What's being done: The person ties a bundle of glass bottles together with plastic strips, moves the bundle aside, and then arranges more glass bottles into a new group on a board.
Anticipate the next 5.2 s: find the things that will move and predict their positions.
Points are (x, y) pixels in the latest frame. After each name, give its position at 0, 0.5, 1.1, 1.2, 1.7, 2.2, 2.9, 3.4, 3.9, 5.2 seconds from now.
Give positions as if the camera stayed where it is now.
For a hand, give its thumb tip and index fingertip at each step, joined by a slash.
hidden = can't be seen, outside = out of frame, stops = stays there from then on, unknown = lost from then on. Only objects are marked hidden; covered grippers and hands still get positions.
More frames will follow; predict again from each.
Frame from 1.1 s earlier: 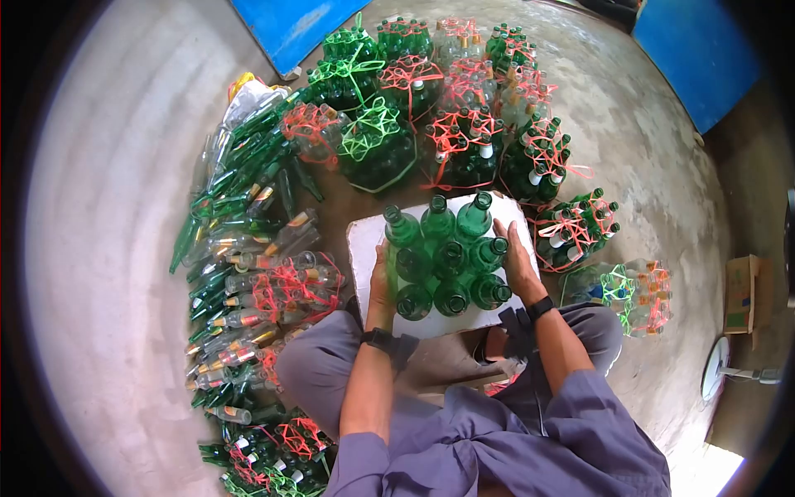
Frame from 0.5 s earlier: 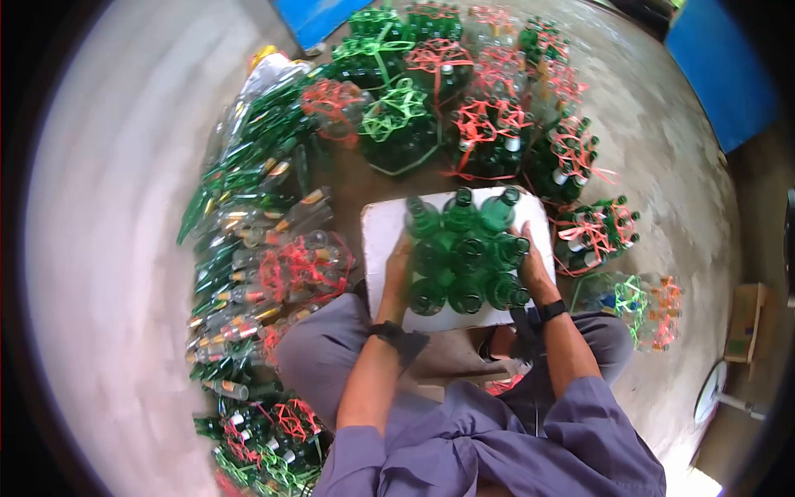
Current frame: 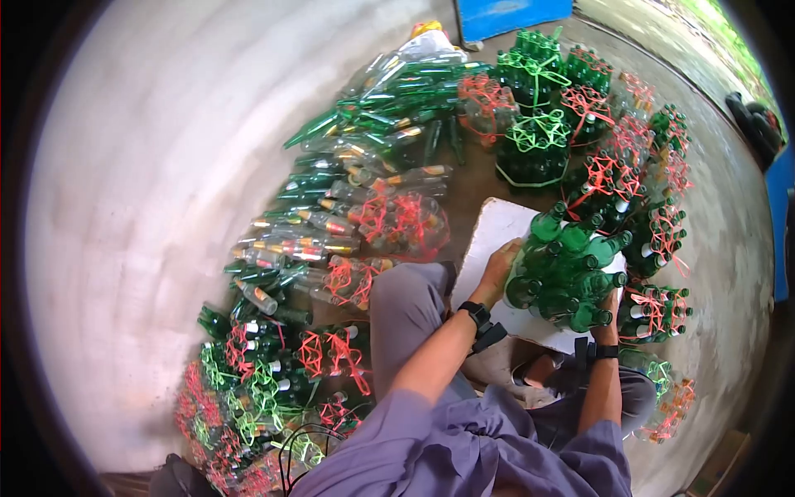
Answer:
left hand: (518, 240)/(529, 242) (503, 236)/(510, 235) (376, 298)/(378, 279) (350, 300)/(352, 285) (319, 334)/(313, 328) (332, 351)/(327, 345) (324, 346)/(324, 341) (313, 334)/(312, 329) (296, 315)/(294, 315) (300, 336)/(298, 324)
right hand: (590, 292)/(600, 270) (603, 300)/(617, 279) (668, 299)/(651, 287) (672, 304)/(657, 290) (683, 323)/(674, 304) (665, 336)/(663, 317) (522, 353)/(523, 333) (444, 350)/(446, 321) (373, 347)/(362, 298) (334, 330)/(326, 288)

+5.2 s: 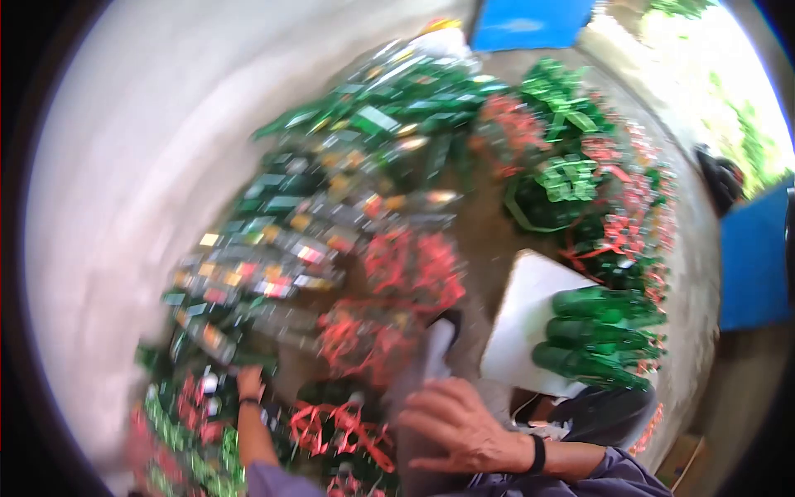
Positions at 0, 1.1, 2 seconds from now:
green glass bottle: hidden (258, 353) (288, 366)
left hand: (266, 387)/(261, 372) (266, 342)/(266, 346) (301, 352)/(300, 356)

